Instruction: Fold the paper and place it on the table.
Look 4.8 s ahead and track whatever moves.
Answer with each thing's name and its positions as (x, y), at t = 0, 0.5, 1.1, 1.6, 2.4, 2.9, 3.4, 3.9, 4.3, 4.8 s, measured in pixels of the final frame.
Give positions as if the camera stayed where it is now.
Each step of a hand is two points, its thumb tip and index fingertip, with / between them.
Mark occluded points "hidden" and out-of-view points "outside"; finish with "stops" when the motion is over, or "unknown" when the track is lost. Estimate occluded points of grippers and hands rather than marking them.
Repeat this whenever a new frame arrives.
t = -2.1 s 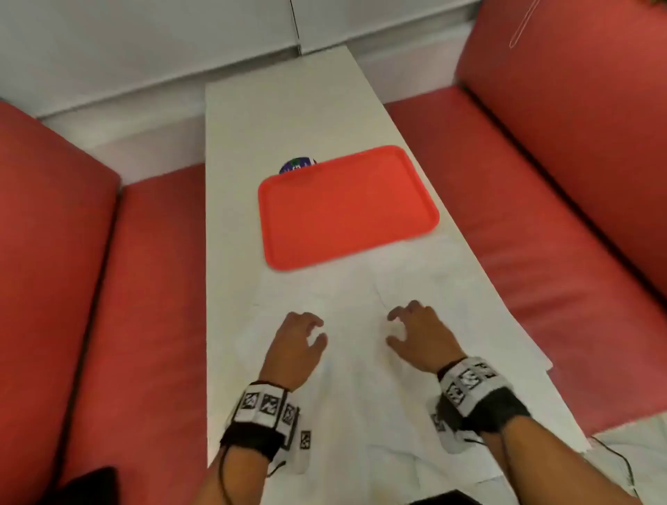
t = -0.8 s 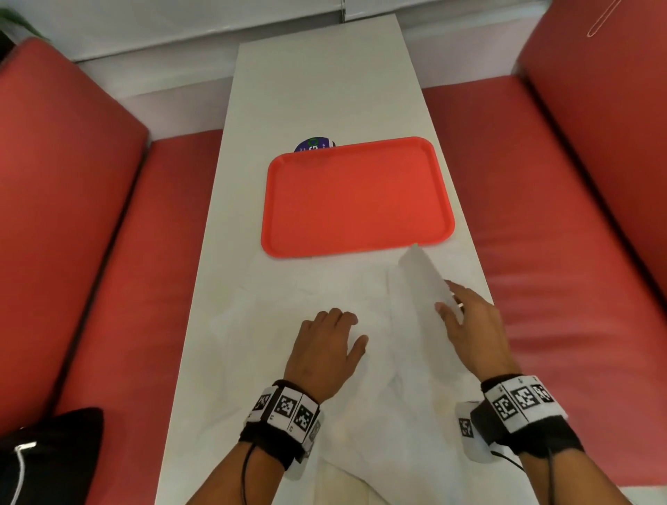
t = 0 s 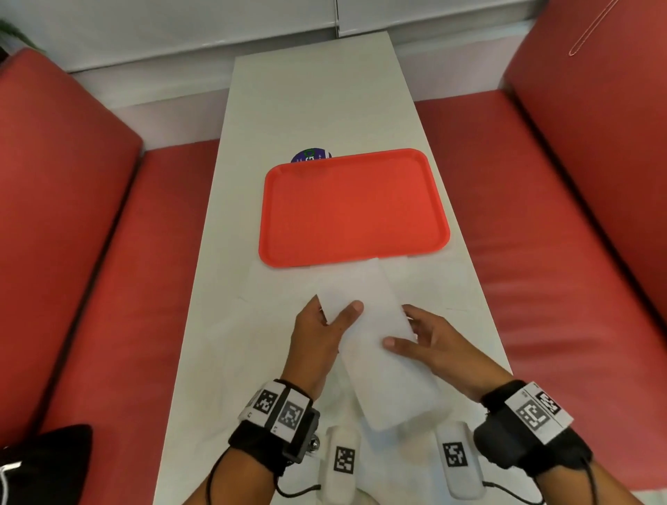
white paper napkin: (375, 342) (371, 313) (372, 331) (370, 331) (369, 352) (366, 324) (244, 279) (225, 255) stops
left hand: (359, 304)/(355, 295) (334, 317)/(339, 308) (318, 297)/(341, 298) (337, 308)/(346, 322) (348, 303)/(350, 310) (334, 310)/(339, 317) (218, 275)/(220, 283) (208, 246)/(205, 254) (230, 261)/(233, 247) (251, 293)/(258, 282)
right hand: (386, 338)/(377, 314) (391, 301)/(380, 291) (404, 304)/(373, 306) (375, 304)/(383, 280) (358, 308)/(356, 311) (375, 286)/(369, 295) (358, 282)/(358, 292) (371, 315)/(373, 324) (362, 314)/(365, 323) (337, 374)/(346, 342)

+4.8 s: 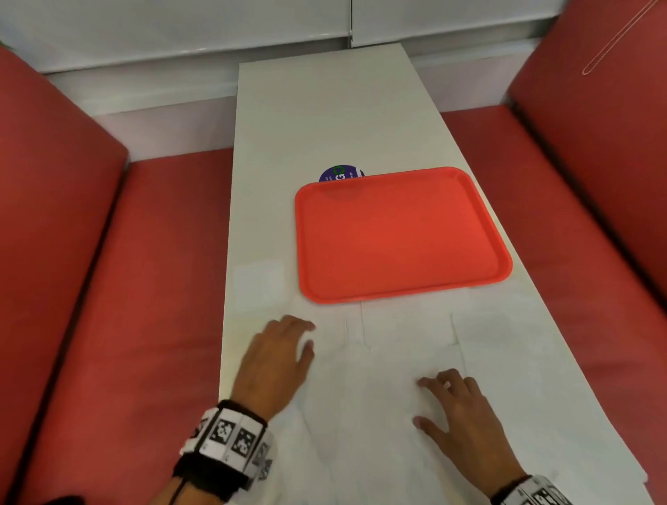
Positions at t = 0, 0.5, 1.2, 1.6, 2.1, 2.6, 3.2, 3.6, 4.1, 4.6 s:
white paper napkin: hidden hidden (423, 364) (415, 400) (412, 386) (409, 394) (390, 381) (274, 294) (260, 283) (258, 278)
left hand: (310, 343)/(315, 328) (374, 404)/(368, 368) (419, 384)/(407, 364) (389, 373)/(403, 355) (354, 344)/(384, 350) (378, 349)/(385, 351) (362, 348)/(367, 349) (255, 287)/(259, 292) (252, 273)/(238, 288) (330, 347)/(326, 335)
right hand: (414, 434)/(417, 392) (414, 378)/(417, 367) (468, 344)/(447, 346) (458, 403)/(469, 392) (447, 374)/(445, 366) (434, 375)/(431, 347) (411, 328)/(404, 338) (419, 331)/(420, 337) (437, 368)/(445, 364) (425, 366)/(424, 362)

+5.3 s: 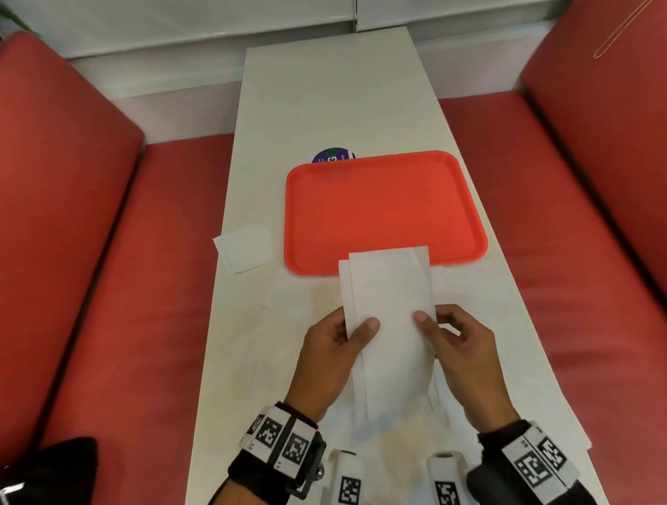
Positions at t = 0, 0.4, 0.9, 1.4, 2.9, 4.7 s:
white paper napkin: (393, 331) (425, 339) (403, 332) (400, 346) hidden (252, 256)
white paper napkin: (352, 333) (369, 364) hidden hidden hidden hidden
left hand: (371, 319)/(374, 315) (360, 342)/(340, 329) (382, 317)/(384, 312) (343, 320)/(357, 324) unknown
right hand: (421, 315)/(418, 316) (438, 325)/(432, 328) (423, 320)/(419, 315) (438, 315)/(409, 320) unknown

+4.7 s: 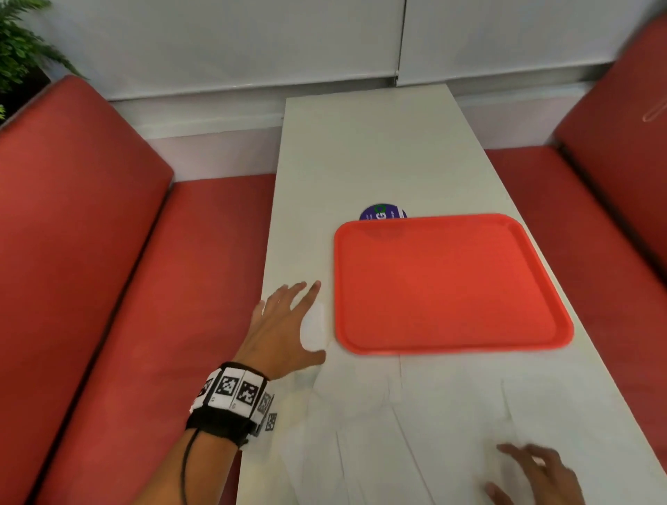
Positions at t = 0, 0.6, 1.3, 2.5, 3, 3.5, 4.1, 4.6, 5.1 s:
white paper napkin: hidden (450, 465) (493, 481) outside (526, 495) (521, 485) (529, 485) (533, 504) (440, 462)

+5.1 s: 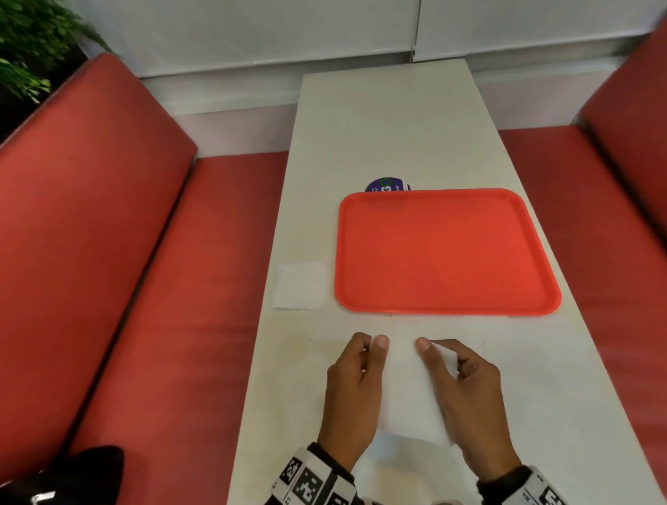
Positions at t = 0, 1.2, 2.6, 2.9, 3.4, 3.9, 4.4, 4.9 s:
white paper napkin: (411, 390) (298, 283) (298, 284) (298, 284) (298, 284) (298, 284) hidden hidden
white paper napkin: hidden hidden (473, 439) (477, 454) (456, 459) (322, 316) (300, 285) (300, 283)
left hand: (385, 339)/(377, 368) (270, 277)/(269, 289) (438, 427)/(433, 402) (426, 420)/(431, 406) (402, 395)/(406, 389) (309, 307)/(289, 323) (290, 272)/(276, 270) (311, 298)/(319, 277)
right hand: (423, 344)/(417, 356) (389, 412)/(409, 410) (508, 425)/(497, 413) (513, 427)/(497, 413) (475, 429)/(478, 413) (472, 387)/(477, 375) (477, 430)/(478, 413) (453, 419)/(468, 402)

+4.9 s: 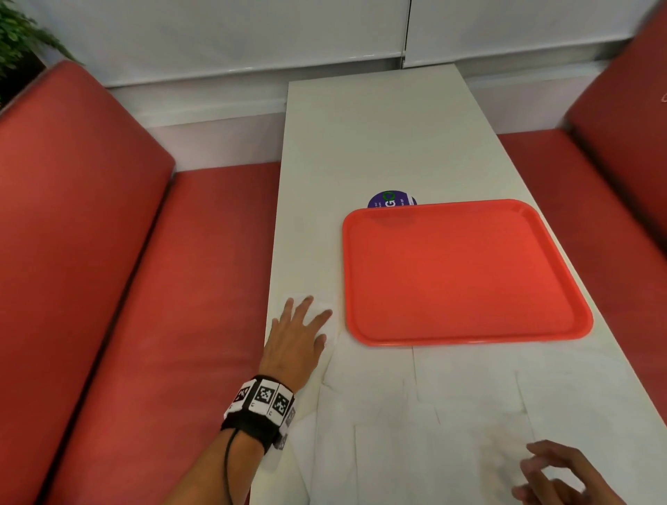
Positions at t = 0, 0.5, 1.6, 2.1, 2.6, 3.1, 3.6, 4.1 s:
white paper napkin: hidden hidden (618, 474) (600, 472) (551, 467) (556, 442) outside outside
left hand: (321, 334)/(328, 308) (336, 347)/(338, 329) (584, 475)/(579, 452) (534, 439)/(524, 421) (522, 450)/(510, 430) (510, 458)/(499, 427) (519, 451)/(509, 439) (539, 474)/(510, 445)
right hand: (513, 485)/(522, 457) outside/(518, 476) (656, 489)/(657, 400) (642, 453)/(637, 444) (598, 488)/(582, 458) (599, 454)/(572, 430) (596, 476)/(585, 451) (585, 464)/(572, 457)

